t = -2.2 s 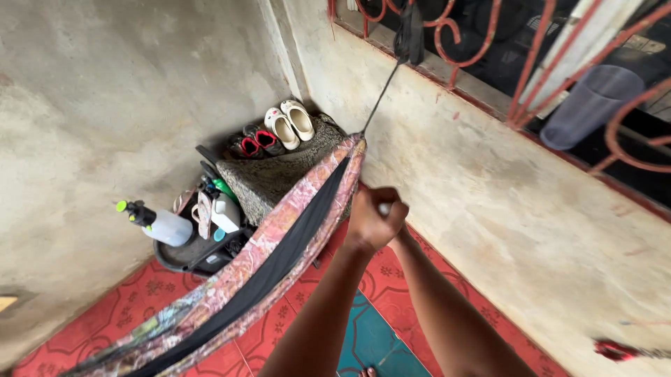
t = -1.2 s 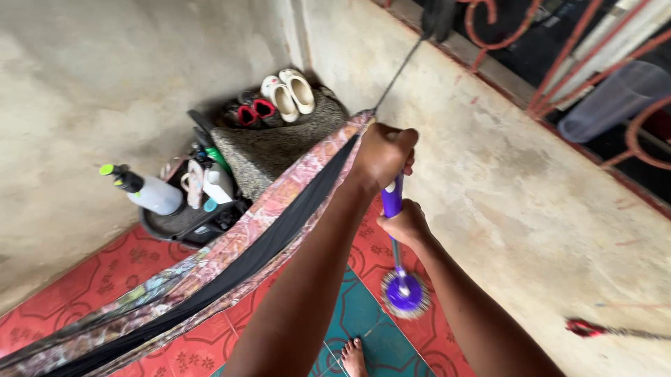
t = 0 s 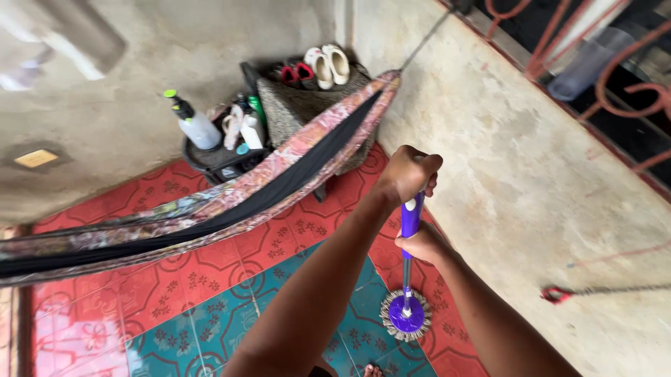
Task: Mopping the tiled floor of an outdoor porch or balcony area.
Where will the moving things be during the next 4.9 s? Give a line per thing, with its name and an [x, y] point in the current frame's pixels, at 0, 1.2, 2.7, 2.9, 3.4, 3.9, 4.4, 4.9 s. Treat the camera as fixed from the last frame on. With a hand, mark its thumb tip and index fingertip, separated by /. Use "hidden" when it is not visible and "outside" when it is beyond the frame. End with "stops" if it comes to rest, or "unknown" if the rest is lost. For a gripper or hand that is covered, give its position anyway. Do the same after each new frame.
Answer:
purple spin mop: [407, 257] [315, 224] [253, 234] [192, 250] [76, 290] [186, 243] [17, 282] outside
left hand: [438, 162]/[432, 184] [314, 129]/[314, 147] [214, 160]/[224, 181] [155, 184]/[169, 195] [12, 239]/[28, 247] [124, 219]/[138, 226] outside outside
right hand: [397, 240]/[399, 239] [315, 219]/[317, 217] [260, 232]/[264, 231] [189, 252]/[186, 237] [75, 288]/[69, 270] [196, 243]/[194, 225] [45, 281]/[54, 270] [14, 285]/[22, 280]

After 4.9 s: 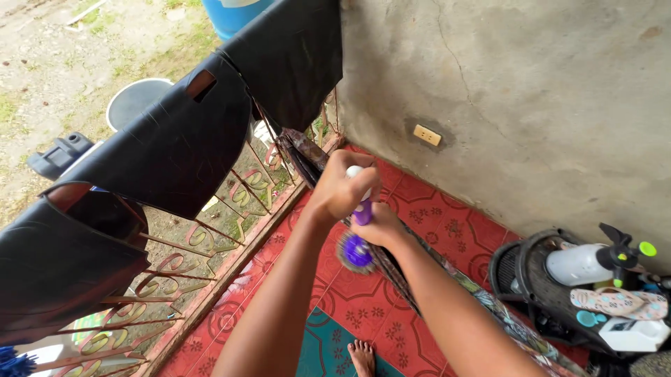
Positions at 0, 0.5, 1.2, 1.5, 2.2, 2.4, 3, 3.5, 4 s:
purple spin mop: [360, 225] [423, 249] [302, 202] [342, 199] [335, 207] [285, 211] [284, 264] [202, 255] [34, 368]
left hand: [373, 178]/[370, 190] [422, 215]/[420, 228] [289, 200]/[294, 206] [311, 186]/[321, 193] [317, 162]/[324, 180] [266, 160]/[276, 179] [233, 196]/[242, 210] [144, 235]/[158, 245] outside
right hand: [353, 219]/[355, 213] [410, 244]/[414, 240] [295, 204]/[299, 203] [341, 207]/[345, 210] [326, 206]/[330, 209] [268, 210]/[274, 200] [288, 257]/[295, 255] [213, 247]/[210, 227] [65, 356]/[67, 349]

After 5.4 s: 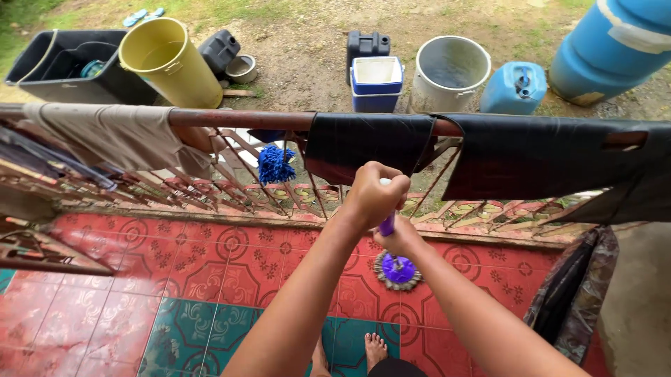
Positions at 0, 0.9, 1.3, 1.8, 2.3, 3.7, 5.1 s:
purple spin mop: [389, 236] [424, 269] [365, 269] [243, 271] [386, 304] [445, 376] outside
left hand: [404, 182]/[402, 199] [410, 213]/[415, 228] [333, 231]/[337, 246] [205, 230]/[213, 250] [375, 272]/[381, 281] [459, 326]/[458, 338] outside
right hand: [377, 235]/[379, 232] [408, 266]/[408, 259] [362, 265]/[366, 263] [249, 264]/[257, 259] [373, 287]/[378, 282] [424, 346]/[426, 336] outside

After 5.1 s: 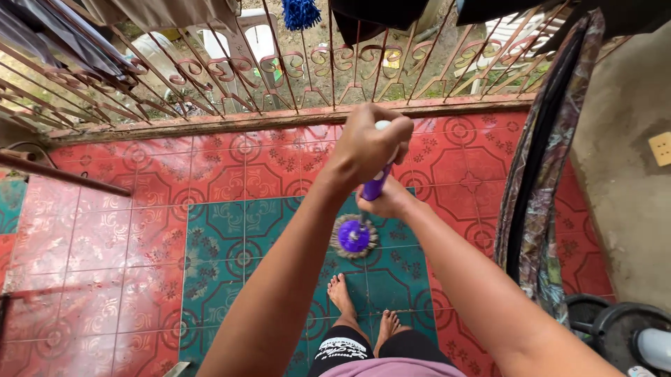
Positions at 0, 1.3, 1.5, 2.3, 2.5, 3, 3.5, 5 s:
purple spin mop: [368, 200] [370, 234] [410, 251] [375, 277] [324, 311] [424, 312] [465, 347] outside
left hand: [407, 132]/[400, 154] [412, 177]/[404, 186] [425, 191]/[425, 211] [406, 237]/[400, 247] [371, 260]/[364, 258] [478, 291]/[470, 303] [559, 319]/[537, 309] outside/[510, 376]
right hand: [359, 201]/[361, 197] [348, 234]/[349, 225] [391, 246]/[392, 243] [359, 262]/[358, 255] [300, 275]/[298, 253] [410, 292]/[406, 276] [422, 302]/[419, 277] [420, 341]/[418, 316]

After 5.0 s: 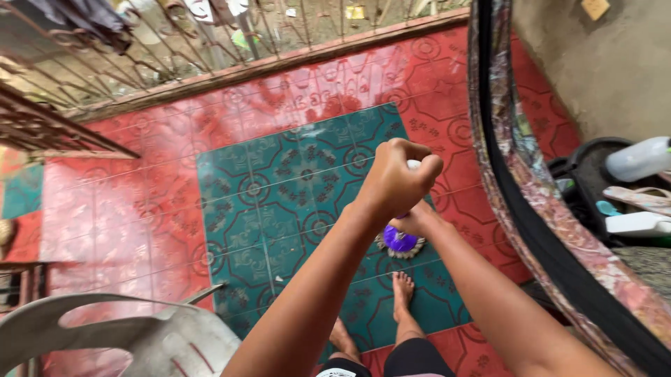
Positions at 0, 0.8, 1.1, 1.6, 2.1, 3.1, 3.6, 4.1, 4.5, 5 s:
purple spin mop: [403, 219] [404, 269] [466, 260] [370, 277] [428, 273] outside [430, 310] [413, 335] outside [389, 313]
left hand: [433, 163]/[425, 170] [441, 233]/[437, 228] [480, 273]/[476, 272] [429, 218]/[421, 218] [520, 228]/[506, 230] outside [501, 305]/[494, 299] [508, 375]/[491, 365] outside [452, 310]/[430, 312]
right hand: [386, 221]/[382, 204] [398, 243]/[400, 218] [445, 247]/[439, 243] [345, 268]/[348, 242] [406, 252]/[407, 231] outside [425, 280]/[450, 265] [409, 302]/[430, 280] outside [390, 296]/[396, 297]

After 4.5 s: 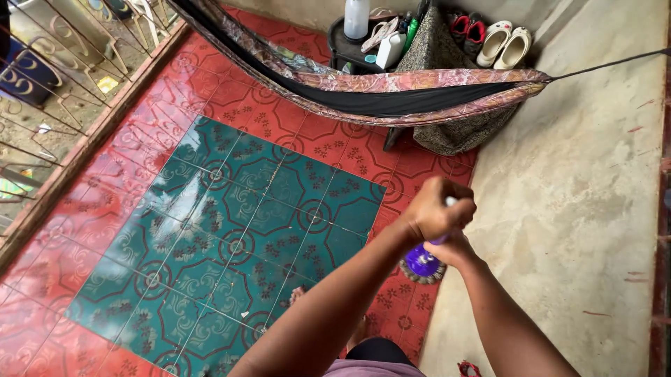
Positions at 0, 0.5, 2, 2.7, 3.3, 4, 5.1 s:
purple spin mop: [434, 244] [314, 205] [394, 265] [186, 170] [263, 171] [355, 271] outside
left hand: [468, 205]/[466, 216] [314, 134]/[311, 156] [412, 218]/[411, 232] [187, 94]/[186, 110] [271, 122]/[276, 136] [411, 298]/[398, 291] outside
right hand: [424, 242]/[431, 213] [316, 205]/[322, 203] [391, 260]/[397, 258] [190, 172]/[202, 144] [272, 179]/[273, 171] [381, 248]/[391, 237] outside

